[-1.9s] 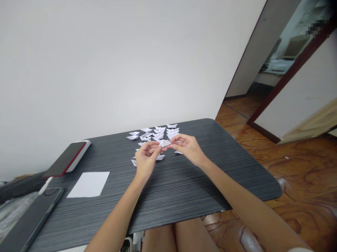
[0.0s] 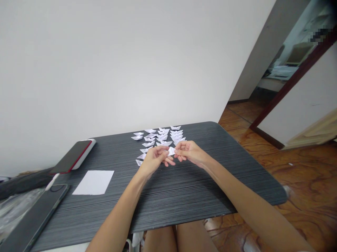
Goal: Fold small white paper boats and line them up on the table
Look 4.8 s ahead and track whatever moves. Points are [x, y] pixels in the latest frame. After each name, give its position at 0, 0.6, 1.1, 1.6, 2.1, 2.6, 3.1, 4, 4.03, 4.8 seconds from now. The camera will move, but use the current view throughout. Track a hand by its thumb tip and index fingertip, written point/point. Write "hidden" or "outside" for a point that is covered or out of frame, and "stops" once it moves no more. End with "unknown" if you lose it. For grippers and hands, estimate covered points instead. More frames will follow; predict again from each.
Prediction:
left hand: [172, 152]/[171, 148] [174, 155]/[171, 142] [171, 151]/[176, 149] [170, 150]/[168, 144] [174, 154]/[172, 144] [170, 153]/[171, 144] [171, 150]/[171, 144] [175, 154]/[175, 157] [177, 154]/[175, 158] [175, 154]/[174, 155]
right hand: [173, 153]/[176, 154] [173, 151]/[172, 148] [173, 148]/[175, 148] [172, 151]/[172, 148] [173, 151]/[173, 149] [174, 150]/[169, 147] [176, 150]/[171, 151] [172, 150]/[174, 152] [173, 149]/[175, 152] [175, 151]/[178, 159]

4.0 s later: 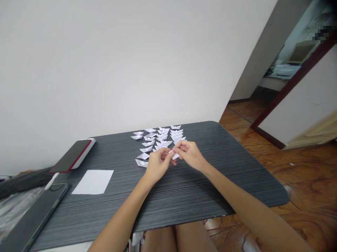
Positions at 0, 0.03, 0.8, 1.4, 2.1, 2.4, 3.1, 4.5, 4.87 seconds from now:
small white paper boat: [175, 155] [174, 154] [174, 155] [173, 156] [170, 148] [172, 148] [172, 148] [171, 151] [172, 148]
left hand: [175, 154]/[175, 157] [177, 154]/[175, 158] [175, 154]/[174, 155] [170, 152]/[171, 155] [163, 149]/[165, 147] [173, 156]/[172, 146] [171, 154]/[173, 151] [169, 151]/[172, 145] [166, 149]/[163, 155]
right hand: [172, 149]/[175, 152] [173, 149]/[175, 152] [175, 151]/[178, 159] [175, 152]/[177, 159] [178, 147]/[174, 147] [181, 147]/[176, 147] [175, 152]/[174, 149] [174, 149]/[175, 155] [178, 145]/[176, 152]

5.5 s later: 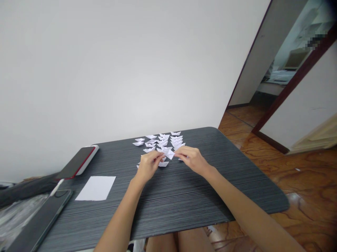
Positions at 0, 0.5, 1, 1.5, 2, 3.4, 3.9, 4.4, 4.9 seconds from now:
small white paper boat: [169, 154] [147, 147] [147, 146] hidden hidden hidden hidden hidden hidden
white square paper sheet: [97, 188] [97, 188] [101, 187] [107, 185] [101, 176] [169, 158] [173, 148] [173, 157] [172, 158]
left hand: [164, 156]/[166, 158] [115, 162]/[116, 163] [109, 199]/[108, 187] [107, 197]/[111, 187] [98, 181]/[102, 179] [166, 155]/[167, 144] [167, 152]/[168, 152] [166, 153]/[166, 155] [165, 149]/[166, 151]
right hand: [176, 156]/[173, 156] [146, 147]/[146, 149] [143, 146]/[144, 145] [162, 152]/[161, 151] [169, 153]/[167, 153] [173, 154]/[168, 143] [174, 147]/[176, 146] [173, 151]/[174, 152] [171, 152]/[169, 150]

